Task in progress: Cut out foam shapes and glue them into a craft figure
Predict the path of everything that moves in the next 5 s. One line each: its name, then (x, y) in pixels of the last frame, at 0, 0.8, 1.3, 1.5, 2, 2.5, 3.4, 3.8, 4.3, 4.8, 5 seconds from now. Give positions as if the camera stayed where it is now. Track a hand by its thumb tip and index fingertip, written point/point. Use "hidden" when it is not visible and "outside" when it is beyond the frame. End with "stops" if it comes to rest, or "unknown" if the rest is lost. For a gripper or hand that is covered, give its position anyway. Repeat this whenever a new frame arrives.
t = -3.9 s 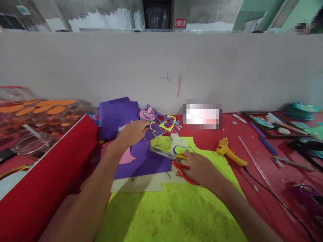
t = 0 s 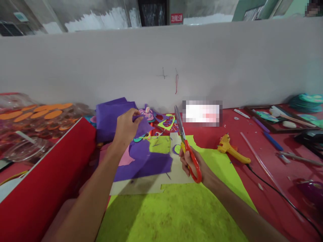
red and yellow handled scissors: (185, 144) (202, 142) (204, 143) (193, 147) (181, 153) (182, 153) (181, 152) (180, 152) (183, 153) stops
small purple foam piece: (143, 125) (174, 145) (179, 136) (164, 121) (153, 114) (160, 118) (160, 118) (160, 119) (165, 122) stops
left hand: (141, 117)/(141, 115) (180, 134)/(180, 132) (184, 139)/(181, 139) (170, 122)/(168, 121) (160, 113)/(158, 113) (167, 119)/(164, 123) (167, 118)/(165, 119) (167, 118)/(165, 121) (170, 123)/(168, 128) (172, 124)/(169, 129) (173, 124)/(170, 129)
right hand: (184, 150)/(182, 156) (185, 152)/(189, 151) (190, 146)/(193, 151) (193, 150)/(181, 156) (179, 163)/(178, 168) (179, 165)/(178, 167) unknown

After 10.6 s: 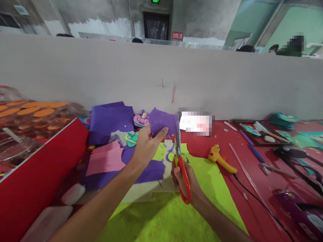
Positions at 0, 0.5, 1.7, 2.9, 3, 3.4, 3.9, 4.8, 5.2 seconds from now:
small purple foam piece: (163, 122) (162, 122) (168, 128) (157, 118) (157, 117) (159, 119) (162, 121) stops
left hand: (168, 129)/(164, 133) (168, 128)/(163, 133) (172, 133)/(166, 140) (161, 125)/(155, 117) (159, 124)/(153, 116) (157, 124)/(154, 111) (159, 125)/(155, 110) (159, 125)/(157, 116) (159, 125)/(157, 118)

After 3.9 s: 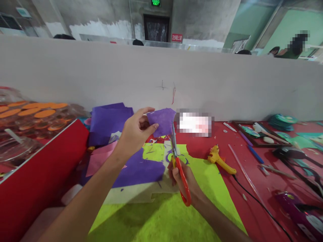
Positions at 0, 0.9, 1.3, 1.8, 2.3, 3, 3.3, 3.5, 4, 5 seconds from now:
red and yellow handled scissors: (176, 158) (176, 158) (176, 157) (177, 156) (178, 155) (181, 156) (180, 155) (180, 155) (179, 154) (190, 154)
small purple foam piece: (161, 122) (162, 123) (161, 123) (162, 123) (167, 127) (169, 131) (169, 131) (168, 131) (166, 130) (171, 145)
left hand: (159, 126)/(155, 111) (159, 126)/(157, 117) (158, 126)/(157, 119) (167, 124)/(163, 120) (171, 132)/(168, 135) (174, 137)/(170, 140) (173, 137)/(169, 141) (173, 137)/(168, 141) (171, 136)/(166, 140) (169, 143)/(165, 148)

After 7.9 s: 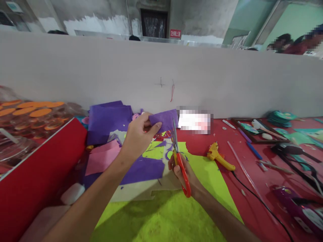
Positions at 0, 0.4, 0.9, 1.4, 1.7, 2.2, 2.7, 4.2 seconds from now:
small purple foam piece: (164, 121) (166, 124) (166, 123) (165, 123) (168, 128) (162, 129) (153, 139) (167, 126)
left hand: (163, 124)/(158, 124) (166, 125)/(162, 126) (165, 126)/(162, 126) (164, 125)/(161, 127) (167, 130)/(166, 130) (163, 130)/(161, 130) (153, 136)/(153, 134) (165, 127)/(164, 133)

